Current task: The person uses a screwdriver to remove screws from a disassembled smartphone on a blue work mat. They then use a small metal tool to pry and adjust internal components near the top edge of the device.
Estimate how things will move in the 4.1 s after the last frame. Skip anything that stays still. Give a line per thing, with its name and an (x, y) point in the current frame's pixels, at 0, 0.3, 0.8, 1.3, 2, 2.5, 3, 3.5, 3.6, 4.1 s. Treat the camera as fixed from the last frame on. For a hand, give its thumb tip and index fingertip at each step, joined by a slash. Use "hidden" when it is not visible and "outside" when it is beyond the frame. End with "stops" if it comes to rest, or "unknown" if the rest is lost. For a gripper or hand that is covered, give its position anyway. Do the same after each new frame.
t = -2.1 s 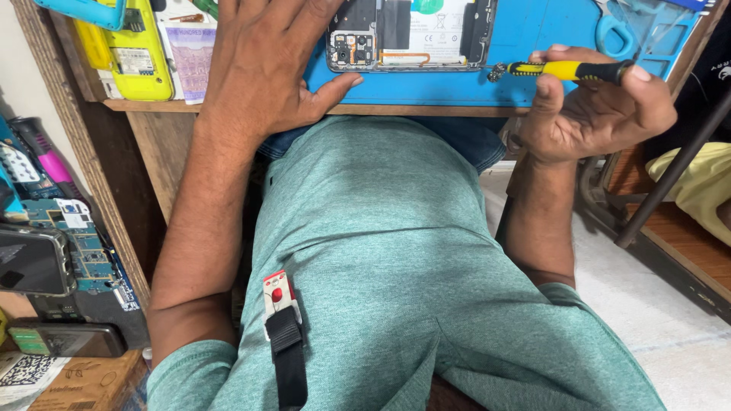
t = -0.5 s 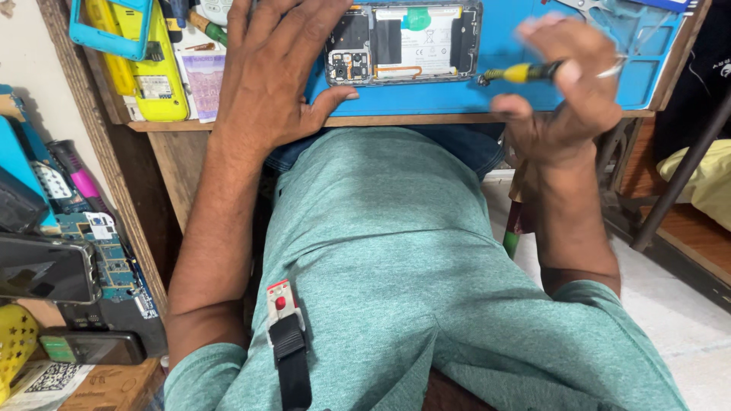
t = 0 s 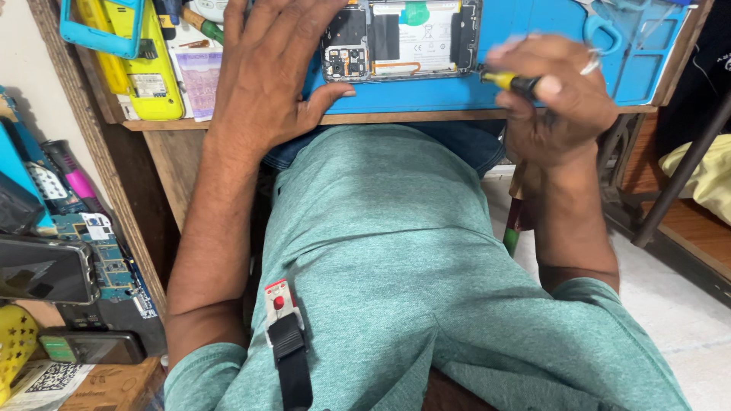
opened smartphone: (400, 40) (400, 40) (400, 40) (400, 40) (399, 50) (351, 21) (322, 7) (315, 17) (345, 39) (365, 38)
yellow and black screwdriver: (514, 83) (533, 64) (541, 57) (549, 62) (538, 3) stops
small thin metal pry tool: hidden hidden hidden hidden hidden hidden (597, 64) (583, 64) (586, 66) (567, 70)
left hand: (348, 95)/(329, 5) (353, 95)/(330, 3) (355, 96)/(329, 2) (355, 99)/(331, 6) (355, 109)/(337, 9) (342, 97)/outside outside outside outside outside/(403, 4)
right hand: (492, 104)/(561, 65) (494, 95)/(567, 55) (494, 96)/(569, 58) (535, 68)/(619, 49) (453, 54)/outside (412, 33)/(390, 40) (603, 76)/(601, 69) (596, 85)/(603, 77) (595, 82)/(606, 78) (586, 82)/(588, 73)

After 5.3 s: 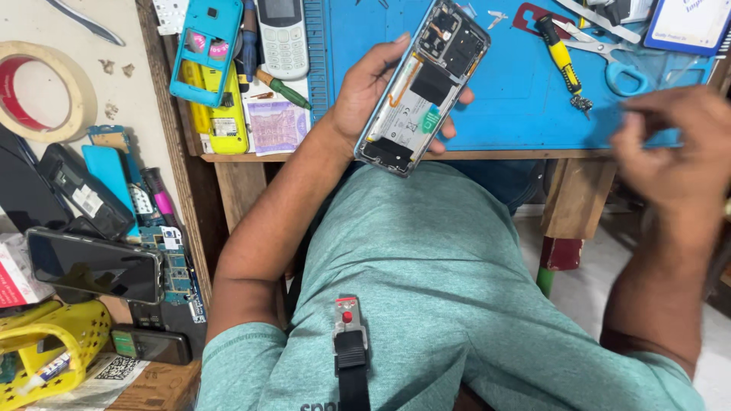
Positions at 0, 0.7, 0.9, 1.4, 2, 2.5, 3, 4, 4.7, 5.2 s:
opened smartphone: (423, 88) (421, 87) (422, 89) (417, 95) (420, 94) (425, 100) (428, 99) (452, 78) (447, 86) (434, 86)
small thin metal pry tool: hidden hidden (429, 60) (397, 96) hidden hidden hidden hidden hidden hidden
left hand: (398, 35)/(460, 65) (386, 32)/(455, 45) (393, 31)/(457, 51) (401, 39)/(448, 45) (402, 41)/(456, 67) (403, 44)/(463, 69) (405, 42)/(468, 57) (385, 36)/(465, 33) (386, 37)/(456, 37) (381, 39)/(461, 32)
right hand: (625, 121)/(623, 113) (500, 99)/(498, 93) (446, 71)/(454, 63) (404, 93)/(415, 90) (427, 49)/(443, 47) (438, 33)/(454, 40) (462, 14)/(478, 16) outside/(489, 10) (447, 14)/(465, 25) (428, 35)/(445, 43)

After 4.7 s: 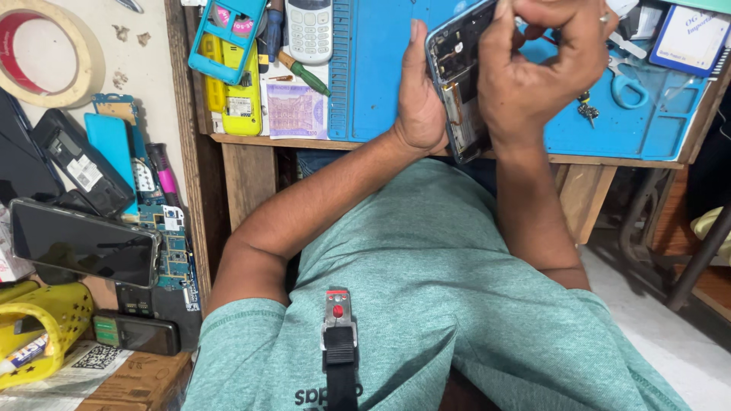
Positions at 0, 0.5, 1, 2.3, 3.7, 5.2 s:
opened smartphone: (466, 82) (453, 81) (466, 84) (469, 85) (468, 88) (477, 105)
left hand: (414, 27)/(484, 33) (410, 27)/(490, 29) (418, 30)/(499, 41) (430, 22)/(479, 60) (426, 28)/(482, 40) (434, 27)/(525, 45)
right hand: (491, 5)/(510, 16) (469, 24)/(486, 33) (449, 57)/(460, 67) (460, 44)/(475, 50) (458, 45)/(478, 54) outside/(583, 8)

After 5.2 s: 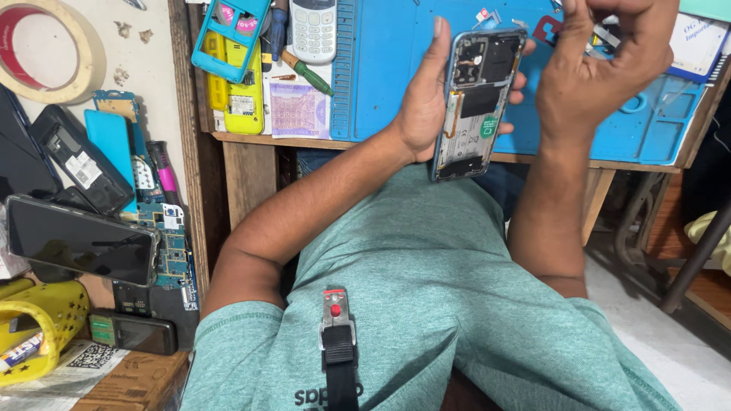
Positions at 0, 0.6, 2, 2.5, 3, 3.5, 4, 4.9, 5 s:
left hand: (434, 26)/(524, 45) (434, 24)/(502, 53) (432, 36)/(501, 41) (430, 44)/(490, 45) (424, 42)/(498, 42) (424, 40)/(495, 38) (425, 39)/(497, 35) (433, 40)/(497, 51) (433, 38)/(493, 54)
right hand: outside/(582, 8) (492, 44)/(502, 46) (500, 38)/(515, 49) (519, 34)/(530, 47) (507, 37)/(520, 46) (489, 48)/(503, 56) (466, 54)/(481, 66) (444, 76)/(456, 85) (446, 76)/(457, 87)

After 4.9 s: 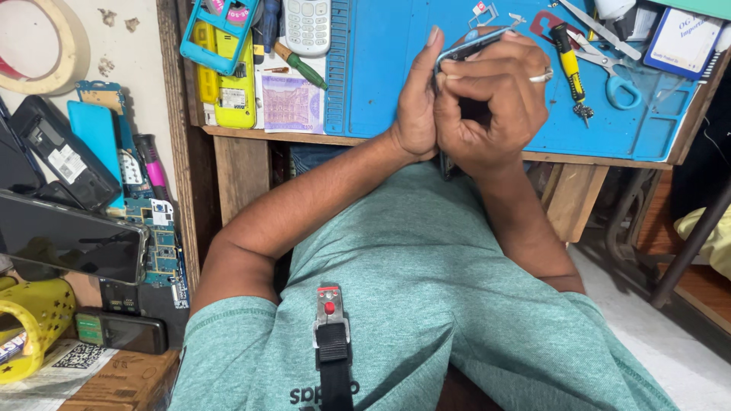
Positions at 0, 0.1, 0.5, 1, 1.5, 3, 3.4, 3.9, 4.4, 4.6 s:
opened smartphone: (466, 99) (466, 99) (473, 106) (467, 109) (465, 113) (464, 116) (463, 115) (465, 115) (460, 110) (473, 112)
small thin metal pry tool: hidden hidden (523, 35) (464, 60) hidden hidden hidden hidden hidden hidden
left hand: (431, 37)/(495, 50) (431, 36)/(491, 53) (424, 29)/(498, 45) (426, 28)/(489, 47) (433, 30)/(483, 61) (432, 35)/(482, 51) (431, 36)/(480, 52) (432, 35)/(480, 63) (431, 43)/(496, 51) (429, 42)/(508, 53)
right hand: (443, 74)/(455, 83) (445, 74)/(457, 85) (509, 48)/(537, 49) (471, 64)/(481, 56) (455, 65)/(461, 55) (458, 65)/(464, 58) (457, 66)/(464, 59) (456, 64)/(462, 57) (489, 40)/(503, 44) (537, 21)/(545, 23)

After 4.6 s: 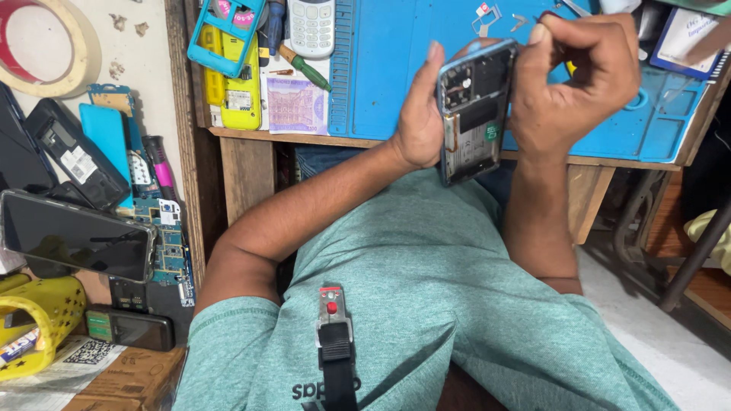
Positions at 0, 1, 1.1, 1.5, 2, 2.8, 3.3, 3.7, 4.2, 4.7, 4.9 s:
opened smartphone: (475, 112) (463, 100) (460, 98) (463, 95) (460, 95) (464, 94) (457, 78) (440, 74) (445, 67) (425, 117) (406, 113)
left hand: (430, 42)/(510, 52) (421, 38)/(488, 53) (419, 37)/(487, 52) (419, 37)/(493, 36) (416, 37)/(493, 33) (418, 37)/(485, 57) (372, 16)/(481, 8) outside (407, 18)/outside (380, 96)/(367, 56) (352, 92)/(348, 73)
right hand: (538, 19)/(547, 21) (454, 58)/(472, 57) (468, 46)/(486, 52) (491, 37)/(505, 46) (483, 41)/(496, 49) (446, 62)/(462, 59) (558, 42)/(569, 32) (567, 68)/(574, 48) (425, 136)/(487, 42) (416, 165)/(449, 102) (405, 164)/(434, 102)

